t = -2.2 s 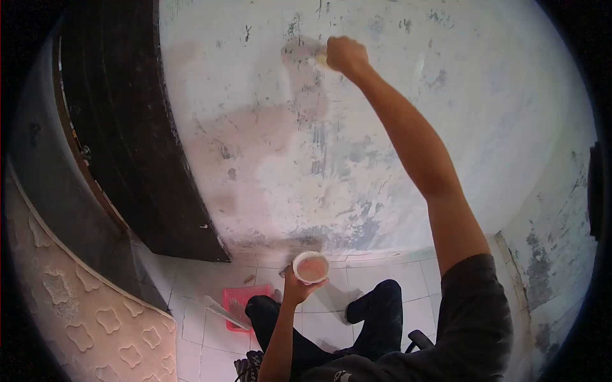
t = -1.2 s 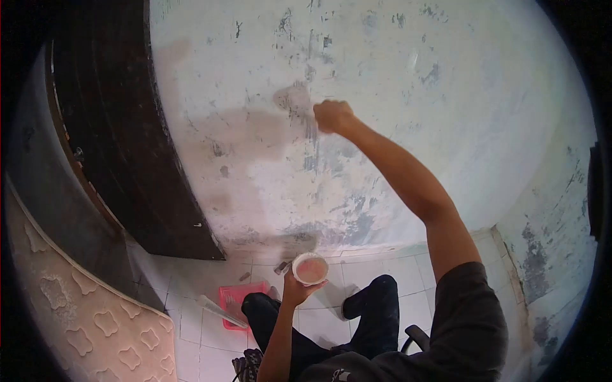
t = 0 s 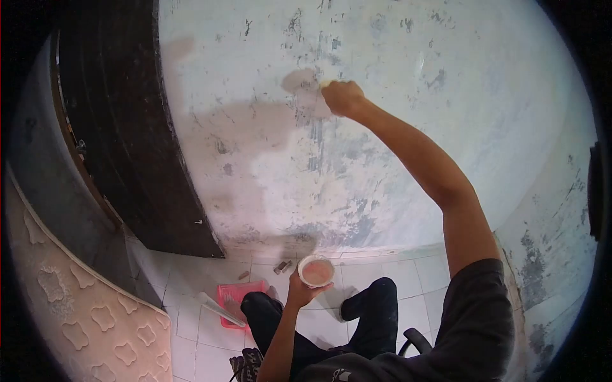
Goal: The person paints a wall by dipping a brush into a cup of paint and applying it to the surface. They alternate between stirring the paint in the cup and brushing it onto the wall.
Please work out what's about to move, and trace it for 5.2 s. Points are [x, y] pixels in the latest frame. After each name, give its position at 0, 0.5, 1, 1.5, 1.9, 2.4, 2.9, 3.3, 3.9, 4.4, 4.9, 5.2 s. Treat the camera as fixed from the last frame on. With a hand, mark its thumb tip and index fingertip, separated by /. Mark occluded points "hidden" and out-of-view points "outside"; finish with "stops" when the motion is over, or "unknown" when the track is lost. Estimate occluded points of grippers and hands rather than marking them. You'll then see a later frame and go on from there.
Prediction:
white paint cup: [317, 271] [313, 273] [310, 274] [311, 274] [312, 275] [310, 275] [309, 276] [313, 277] [327, 282] [353, 291] [360, 293] [361, 291]
paintbrush: [324, 87] [337, 57] outside [330, 70] [317, 96] [318, 1] [317, 48] [321, 166] [357, 282] [369, 287] stops
right hand: [335, 99]/[332, 98] [344, 46]/[342, 44] outside [321, 87]/[325, 90] [325, 105]/[324, 106] [325, 4]/[325, 6] [311, 67]/[311, 69] [337, 176]/[337, 177] [378, 290]/[379, 293] [378, 289]/[384, 288] [382, 288]/[385, 286] [384, 285]/[386, 287]

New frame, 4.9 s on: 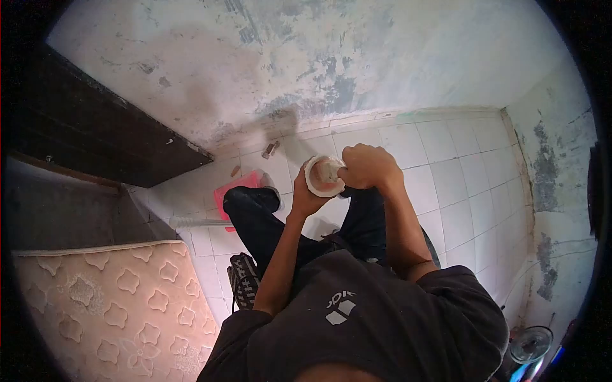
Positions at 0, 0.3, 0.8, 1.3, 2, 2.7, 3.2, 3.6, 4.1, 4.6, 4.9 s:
white paint cup: [324, 177] [323, 175] [319, 163] [289, 94] outside outside hidden outside outside stops
paintbrush: [334, 171] [337, 169] [334, 157] [296, 85] outside hidden hidden hidden hidden hidden hidden
left hand: [342, 191]/[323, 160] [343, 189]/[324, 157] [338, 179]/[321, 148] [304, 103]/[290, 81] outside unknown
right hand: [345, 170]/[354, 167] [352, 165]/[358, 167] [353, 157]/[358, 159] [316, 89]/[310, 83] outside unknown

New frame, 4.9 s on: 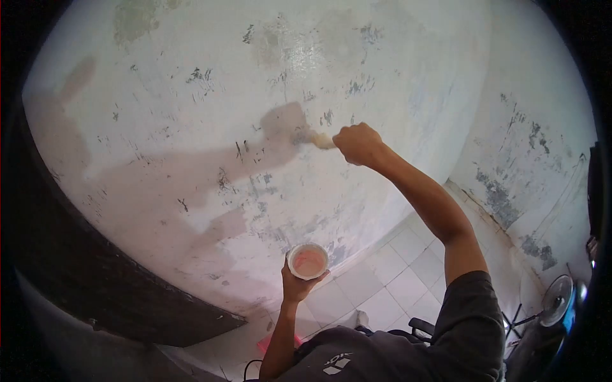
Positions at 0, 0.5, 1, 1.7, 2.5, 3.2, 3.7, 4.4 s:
white paint cup: [308, 262] [310, 262] [307, 263] [304, 264] [298, 265] [303, 267] [316, 272] [325, 273]
paintbrush: [322, 140] [316, 59] [318, 83] [321, 117] [330, 8] [344, 162] [340, 67] [349, 92]
right hand: [350, 145]/[348, 146] [346, 64]/[344, 63] [350, 31]/[351, 33] [354, 124]/[351, 123] [351, 25]/[354, 23] [353, 180]/[352, 185] [346, 75]/[350, 93] [353, 104]/[356, 119]

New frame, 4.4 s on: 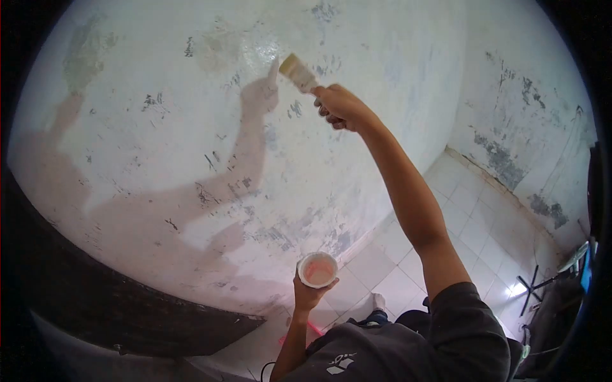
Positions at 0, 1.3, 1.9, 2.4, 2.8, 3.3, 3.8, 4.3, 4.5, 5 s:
white paint cup: [318, 270] [304, 267] [304, 266] [312, 275] [306, 276] [300, 274] [305, 275] [297, 280] stops
paintbrush: [304, 79] [265, 19] [263, 50] [287, 89] [270, 17] [280, 61] [280, 81] [280, 117] [281, 131] [281, 165]
left hand: [337, 280]/[316, 261] [323, 277]/[303, 259] [324, 273]/[302, 256] [331, 285]/[311, 268] [325, 285]/[305, 268] [319, 282]/[298, 267] [324, 285]/[304, 267] [317, 288]/[294, 272] unknown
right hand: [311, 91]/[318, 106] [295, 14]/[298, 18] [285, 66]/[290, 68] [315, 87]/[311, 87] [305, 22]/[302, 23] [303, 76]/[309, 79] [312, 81]/[307, 79] [276, 4]/[281, 7] [251, 13]/[259, 16] [302, 159]/[300, 158]

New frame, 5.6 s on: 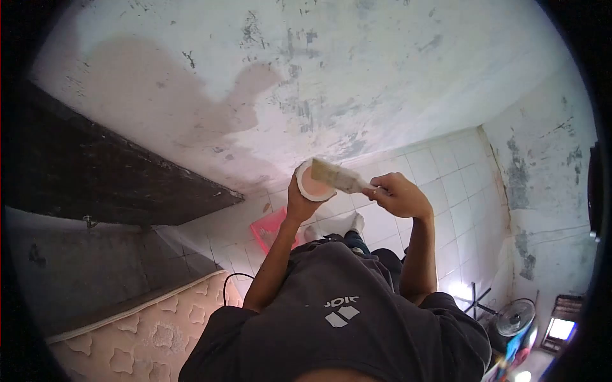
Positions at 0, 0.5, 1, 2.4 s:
white paint cup: [315, 181] [338, 195] [337, 198] [335, 190]
paintbrush: [344, 180] [348, 193] [344, 195] [349, 194]
left hand: [334, 195]/[312, 166] [346, 206]/[336, 177] stops
right hand: [366, 189]/[373, 197] [360, 197]/[365, 195] [360, 200]/[359, 199] [367, 205]/[372, 205]

